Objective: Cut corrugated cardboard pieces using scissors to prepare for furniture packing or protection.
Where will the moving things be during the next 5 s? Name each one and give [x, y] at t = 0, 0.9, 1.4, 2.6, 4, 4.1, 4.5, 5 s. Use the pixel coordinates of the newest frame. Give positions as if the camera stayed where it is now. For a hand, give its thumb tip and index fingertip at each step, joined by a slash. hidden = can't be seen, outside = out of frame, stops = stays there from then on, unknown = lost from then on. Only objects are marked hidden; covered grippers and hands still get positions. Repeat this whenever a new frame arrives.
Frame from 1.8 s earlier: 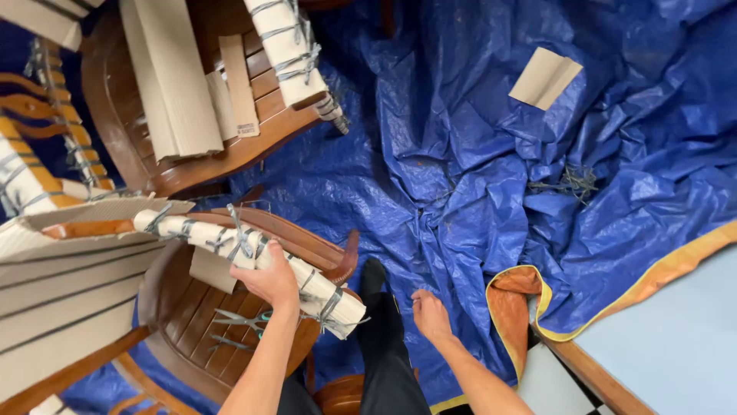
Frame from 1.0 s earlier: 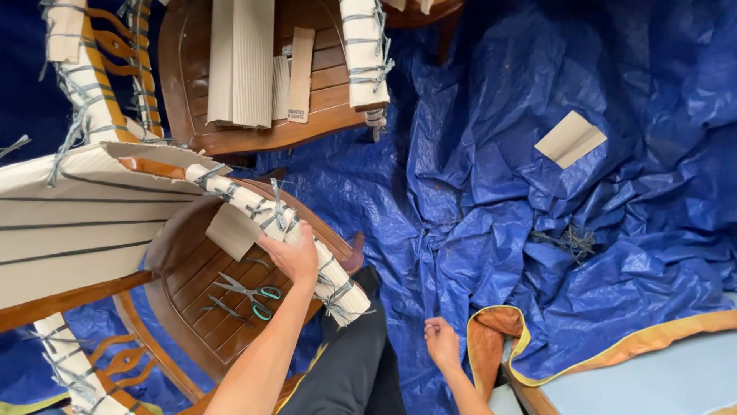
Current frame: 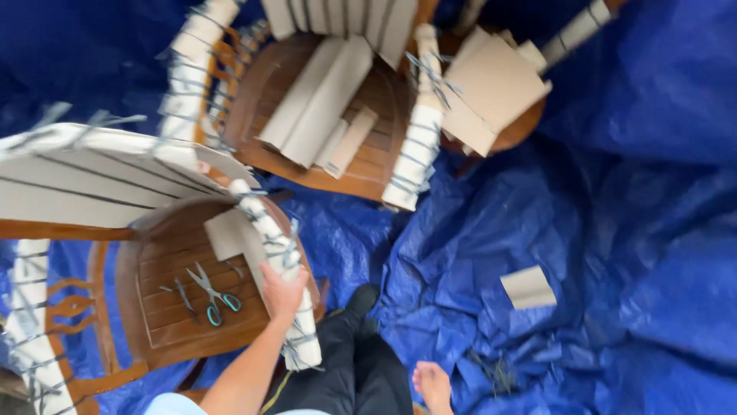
wooden armchair with cardboard-wrapped arms and back: [190, 265] [179, 241] [160, 249] [198, 220] [185, 212] [183, 212] [208, 211] [214, 221]
left hand: [301, 267]/[271, 258] [319, 253]/[285, 239] [80, 318]/[26, 319] [116, 297]/[87, 301] [109, 272]/[80, 278] [108, 272]/[77, 279] [86, 313]/[34, 323] outside
right hand: [423, 361]/[417, 362] [291, 222]/[315, 205] [289, 216]/[315, 208] [302, 198]/[324, 194] [303, 193]/[327, 190] [303, 193]/[327, 188] [303, 184]/[327, 180] [316, 209]/[338, 183]

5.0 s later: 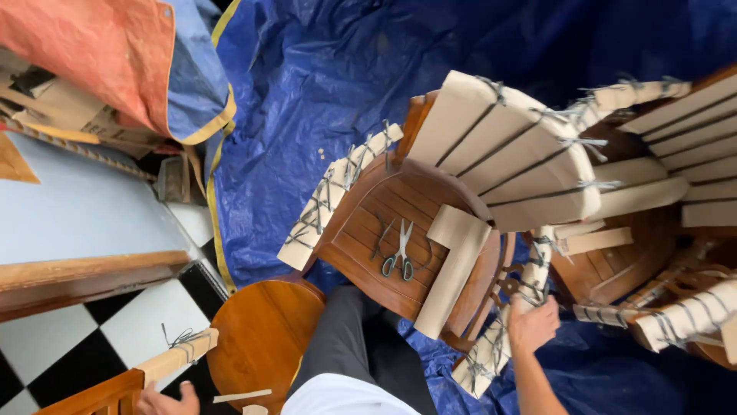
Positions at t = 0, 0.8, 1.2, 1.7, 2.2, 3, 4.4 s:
wooden armchair with cardboard-wrapped arms and back: [417, 221] [398, 230] [411, 240] [441, 265] [442, 288] [432, 283] [480, 231]
left hand: [194, 381]/[158, 383] [263, 244]/[245, 228] [308, 210]/[288, 188] [316, 214]/[303, 194] [356, 228]/[350, 206] [380, 233]/[375, 204] [267, 150]/[264, 141]
right hand: [512, 296]/[547, 298] [467, 343]/[497, 356] [469, 316]/[493, 336] [480, 343]/[493, 358] [468, 411]/outside [457, 414]/outside [439, 197]/[484, 202]

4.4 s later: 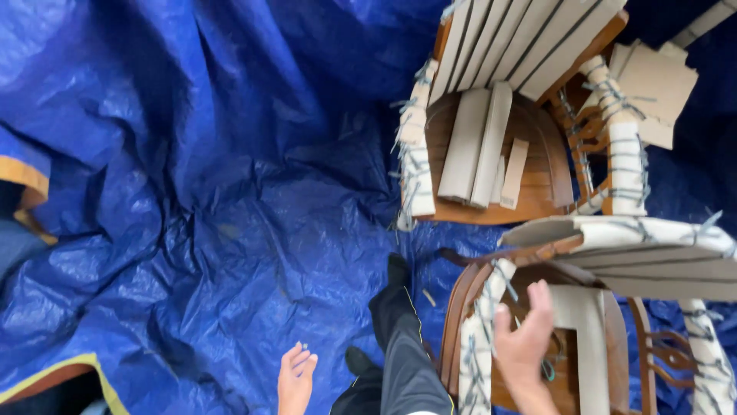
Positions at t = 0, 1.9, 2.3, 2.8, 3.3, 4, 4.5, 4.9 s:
wooden armchair with cardboard-wrapped arms, back and legs: [501, 138] [462, 154] [455, 162] [419, 164] [410, 183] [423, 192] [333, 246] [320, 286]
left hand: [315, 357]/[300, 347] [396, 211]/[371, 200] [391, 234]/[366, 228] [355, 274]/[332, 273] [345, 283]/[321, 284] [347, 314]/[318, 321] [328, 414]/outside [502, 356]/[485, 348]

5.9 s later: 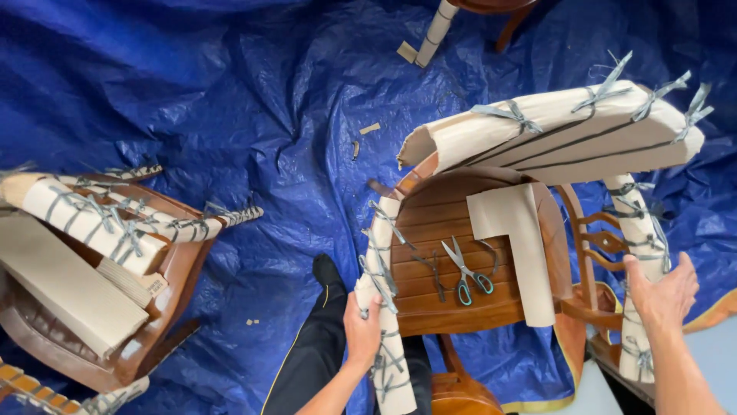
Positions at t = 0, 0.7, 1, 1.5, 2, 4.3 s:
wooden armchair with cardboard-wrapped arms and back: [478, 231] [449, 207] [405, 169] [352, 98] [347, 95] [401, 138]
round-seat wooden chair: [461, 398] hidden hidden hidden hidden outside
left hand: [377, 295]/[372, 293] [333, 262]/[330, 263] [278, 233]/[279, 230] [216, 143]/[221, 148] [214, 147]/[219, 151] [427, 371]/[416, 337]
right hand: [627, 260]/[680, 258] [606, 214]/[630, 213] [566, 160]/[590, 156] [511, 64]/[532, 58] [507, 70]/[529, 66] unknown

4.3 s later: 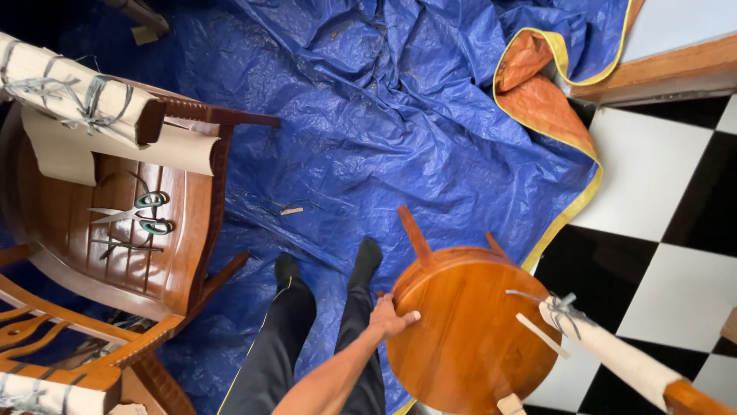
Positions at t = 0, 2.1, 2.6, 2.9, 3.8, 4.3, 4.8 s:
round-seat wooden chair: [474, 332] [378, 19] [365, 31] stops
left hand: [418, 317]/[389, 294] [318, 89]/[296, 98] unknown

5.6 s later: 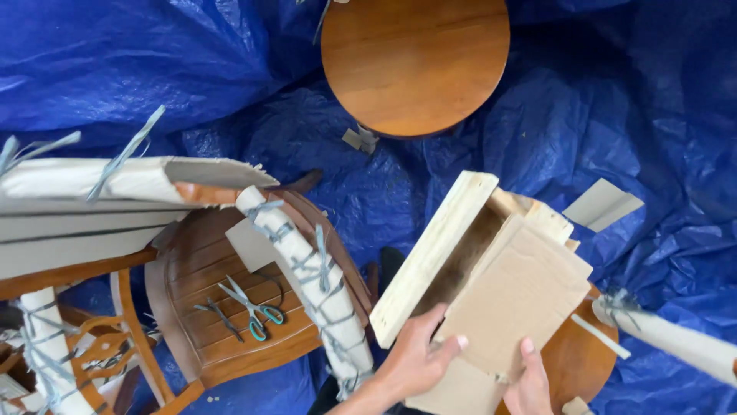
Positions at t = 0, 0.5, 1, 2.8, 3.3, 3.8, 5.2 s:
wooden armchair with cardboard-wrapped arms and back: [219, 277] [219, 277] [219, 277] [219, 277] [219, 277] [219, 277] [179, 290]
small wooden stool topped with cardboard: [489, 294] outside outside [334, 405] [333, 397] [333, 390] hidden
left hand: [462, 340]/[460, 313] outside outside [239, 384]/[236, 370] [234, 408]/[231, 388] outside/[220, 403] [76, 403]/[74, 380]
right hand: [525, 342]/[512, 323] outside outside [342, 414]/[341, 412] unknown

